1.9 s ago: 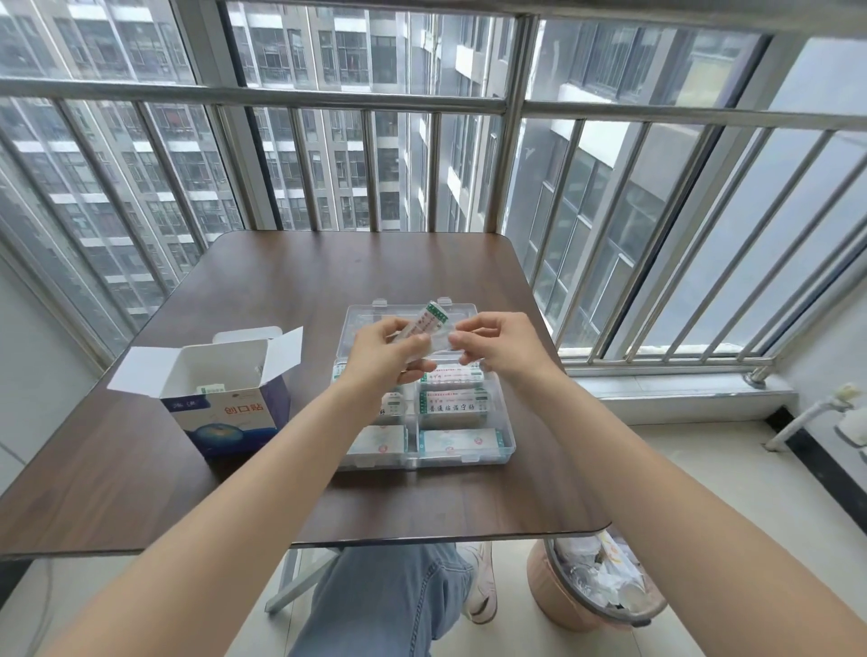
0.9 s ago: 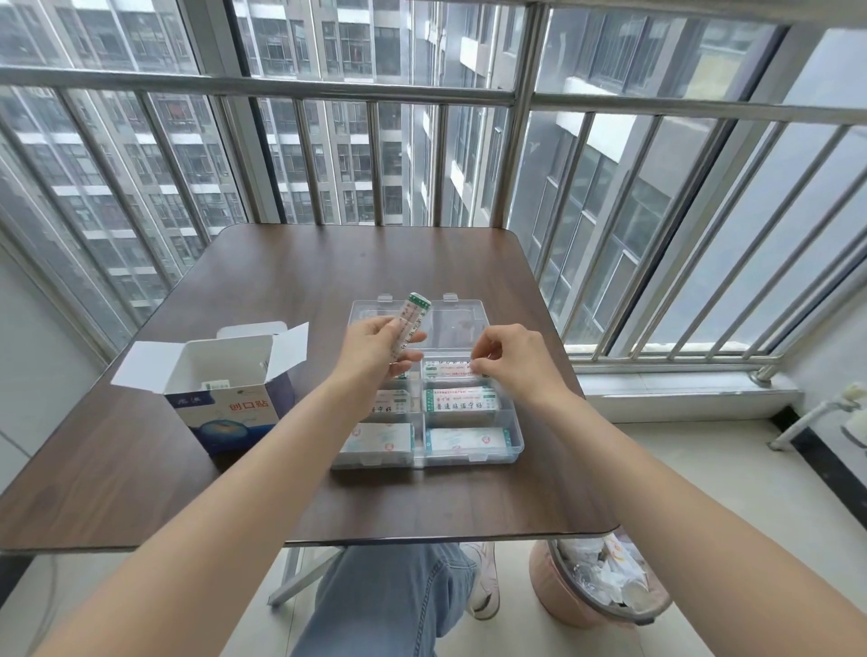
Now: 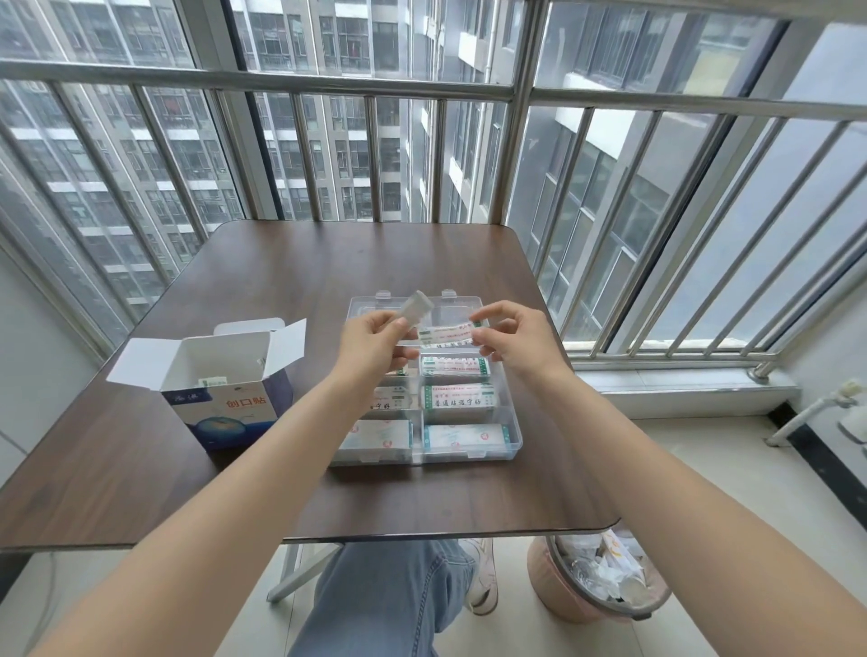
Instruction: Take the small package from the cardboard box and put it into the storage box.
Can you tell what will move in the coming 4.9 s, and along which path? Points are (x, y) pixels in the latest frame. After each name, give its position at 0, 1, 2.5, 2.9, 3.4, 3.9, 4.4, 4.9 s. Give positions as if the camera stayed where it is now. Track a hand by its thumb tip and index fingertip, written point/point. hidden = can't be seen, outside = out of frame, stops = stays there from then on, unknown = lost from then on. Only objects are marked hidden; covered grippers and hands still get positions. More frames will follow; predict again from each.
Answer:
blue and white cardboard box: (228, 393) (228, 393) (228, 393) (228, 393) (228, 398) (222, 389) (284, 401) (273, 389)
small white and green bandage packet: (446, 335) (454, 366) hidden hidden hidden hidden hidden hidden
small white and green bandage packet: (412, 310) (432, 333) (453, 367) (452, 377) stops
left hand: (403, 317)/(412, 317) (431, 336)/(432, 321) (428, 352)/(429, 344) (372, 339)/(397, 314) (219, 416)/(205, 314) (225, 450)/(189, 326) (258, 455)/(240, 338) (258, 449)/(236, 356)
right hand: (474, 334)/(472, 323) (464, 336)/(467, 332) (468, 359)/(466, 361) (425, 337)/(423, 340) (272, 376)/(276, 356) (276, 415)/(241, 383) (291, 456)/(267, 426) (254, 452)/(237, 438)

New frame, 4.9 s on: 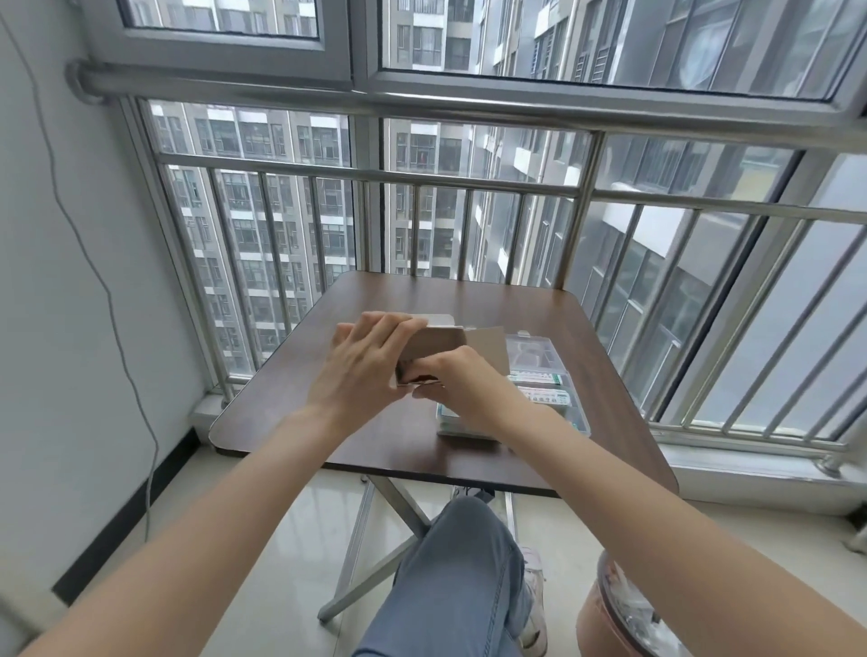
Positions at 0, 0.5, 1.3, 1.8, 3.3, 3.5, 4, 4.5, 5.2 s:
blue and white cardboard box: (428, 352) (385, 377) (378, 371) stops
small white and green bandage packet: hidden (411, 347) (477, 337) (533, 373) (541, 373) (541, 373) (541, 373) hidden hidden
small white and green bandage packet: hidden hidden (507, 352) (589, 343) (572, 352) (564, 350) (542, 359) (536, 374) (536, 376)
left hand: (413, 391)/(420, 321) (376, 391)/(377, 323) (461, 335)/(461, 333) (522, 361)/(521, 361) (556, 354)/(559, 352) (539, 344)/(541, 350) (522, 353)/(526, 352) (517, 368)/(519, 367) (516, 339)/(520, 332)
right hand: (414, 390)/(402, 382) (413, 336)/(416, 334) (515, 341)/(523, 345) (598, 346)/(594, 342) (572, 357)/(558, 350) (565, 334)/(560, 349) (554, 360)/(550, 358) (549, 371)/(544, 370) (548, 337)/(550, 359)

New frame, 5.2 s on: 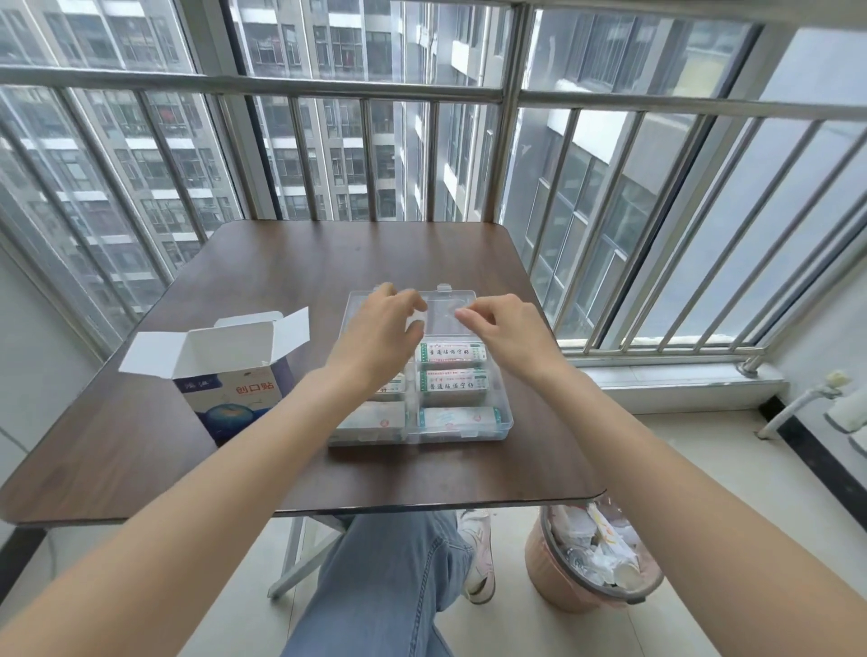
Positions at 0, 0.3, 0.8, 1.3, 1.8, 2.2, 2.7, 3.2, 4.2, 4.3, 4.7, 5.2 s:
blue and white cardboard box: (237, 381) (237, 381) (228, 353) (252, 345) (271, 359) (277, 357) (279, 356) (255, 356) (252, 395) stops
small white and green bandage packet: hidden hidden hidden hidden hidden hidden hidden hidden (296, 370) (294, 373) (374, 380) (454, 395)
left hand: (418, 314)/(424, 301) (304, 324)/(317, 275) (227, 400)/(204, 308) (227, 385)/(200, 302) (242, 388)/(230, 315) (253, 384)/(238, 313) (256, 383)/(243, 316) (244, 386)/(215, 318) (236, 404)/(223, 321) (234, 398)/(224, 318) (300, 380)/(314, 325) (428, 381)/(433, 370)
right hand: (458, 307)/(462, 336) (344, 325)/(330, 299) (301, 341)/(288, 333) (238, 398)/(251, 362) (245, 389)/(246, 370) (251, 381)/(240, 353) (260, 380)/(253, 357) (248, 413)/(252, 406) (285, 372)/(275, 370) (284, 360)/(274, 368) (367, 389)/(364, 359) (476, 390)/(476, 387)

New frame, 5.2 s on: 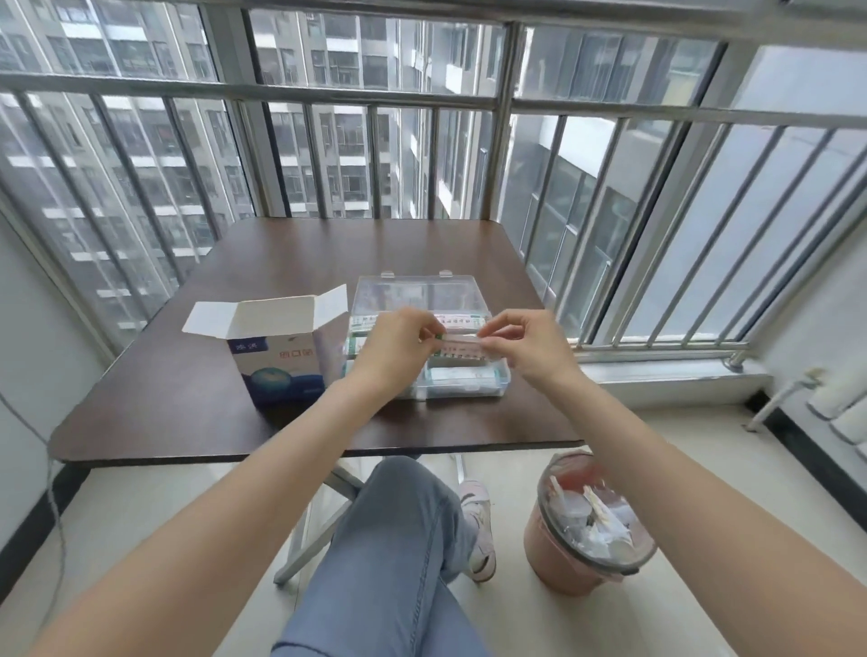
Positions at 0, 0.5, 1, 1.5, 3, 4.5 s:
blue and white cardboard box: (276, 351) (276, 351) (276, 351) (276, 351) (341, 315) (288, 343)
small white and green bandage packet: (459, 350) (457, 371) (454, 376) hidden hidden (439, 383)
left hand: (436, 338)/(441, 331) (431, 350)/(432, 345) (438, 348)/(437, 349) (289, 331)/(277, 265) (287, 360)/(292, 282) (344, 313)/(355, 288)
right hand: (479, 345)/(479, 340) (477, 362)/(468, 362) (476, 358)/(470, 360) (366, 330)/(342, 292) (304, 376)/(303, 314) (396, 317)/(409, 303)

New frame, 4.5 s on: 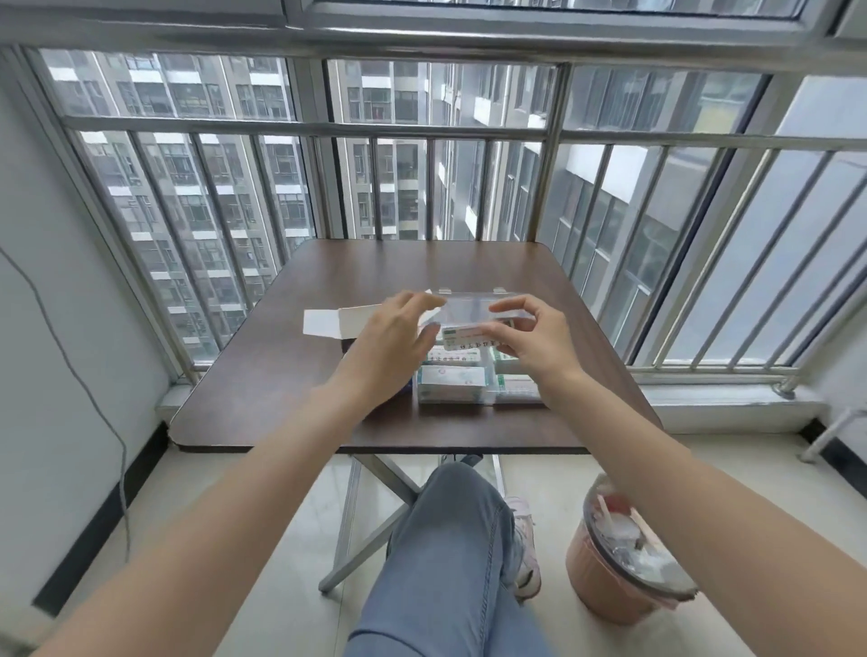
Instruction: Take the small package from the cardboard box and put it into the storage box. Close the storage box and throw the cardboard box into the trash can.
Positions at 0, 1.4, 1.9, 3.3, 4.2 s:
clear plastic storage box with hinged lid: (485, 360) (485, 360) (485, 360) (498, 332) (495, 352)
small white and green bandage packet: (467, 336) (522, 384) (530, 382) stops
left hand: (433, 320)/(442, 299) (515, 343)/(509, 344) (501, 307)/(487, 300) (448, 267)/(455, 222) (386, 320)/(388, 313)
right hand: (478, 325)/(490, 313) (531, 369)/(537, 368) (551, 308)/(554, 312) (527, 265)/(527, 223) (528, 288)/(533, 287)

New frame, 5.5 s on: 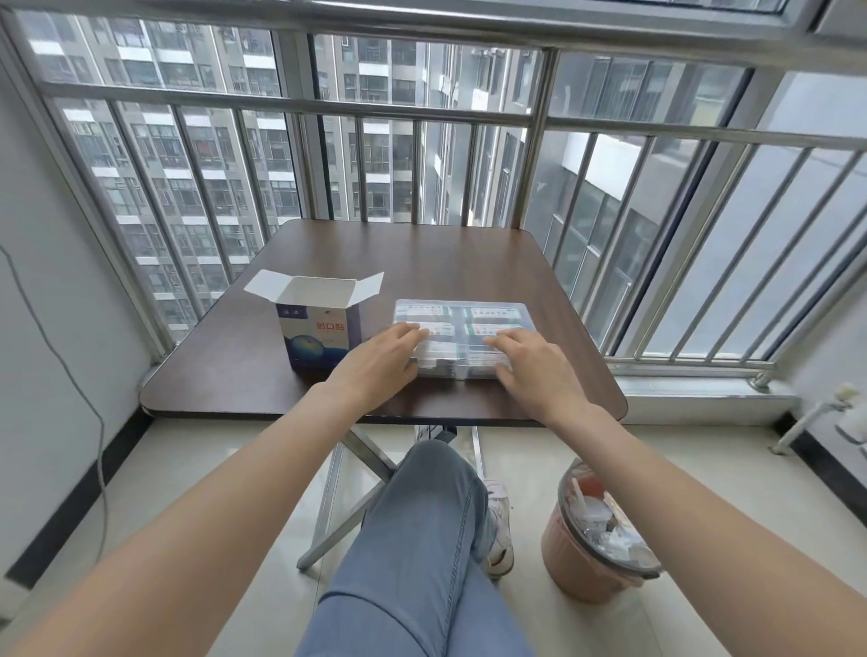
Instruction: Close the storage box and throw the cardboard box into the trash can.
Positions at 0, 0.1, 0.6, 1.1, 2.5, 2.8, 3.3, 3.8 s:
blue and white cardboard box: (320, 324) (320, 324) (320, 324) (320, 324) (320, 324) (320, 324) (333, 327) (488, 292)
left hand: (413, 354)/(430, 322) (410, 354)/(426, 325) (391, 355)/(427, 313) (415, 353)/(429, 318) (422, 350)/(421, 342) (413, 318)/(417, 303) (324, 308)/(313, 271) (495, 272)/(474, 228)
right hand: (502, 359)/(485, 334) (501, 360)/(485, 334) (502, 359)/(487, 336) (487, 367)/(483, 336) (515, 363)/(513, 347) (469, 347)/(468, 322) (355, 290)/(347, 290) (533, 258)/(519, 250)

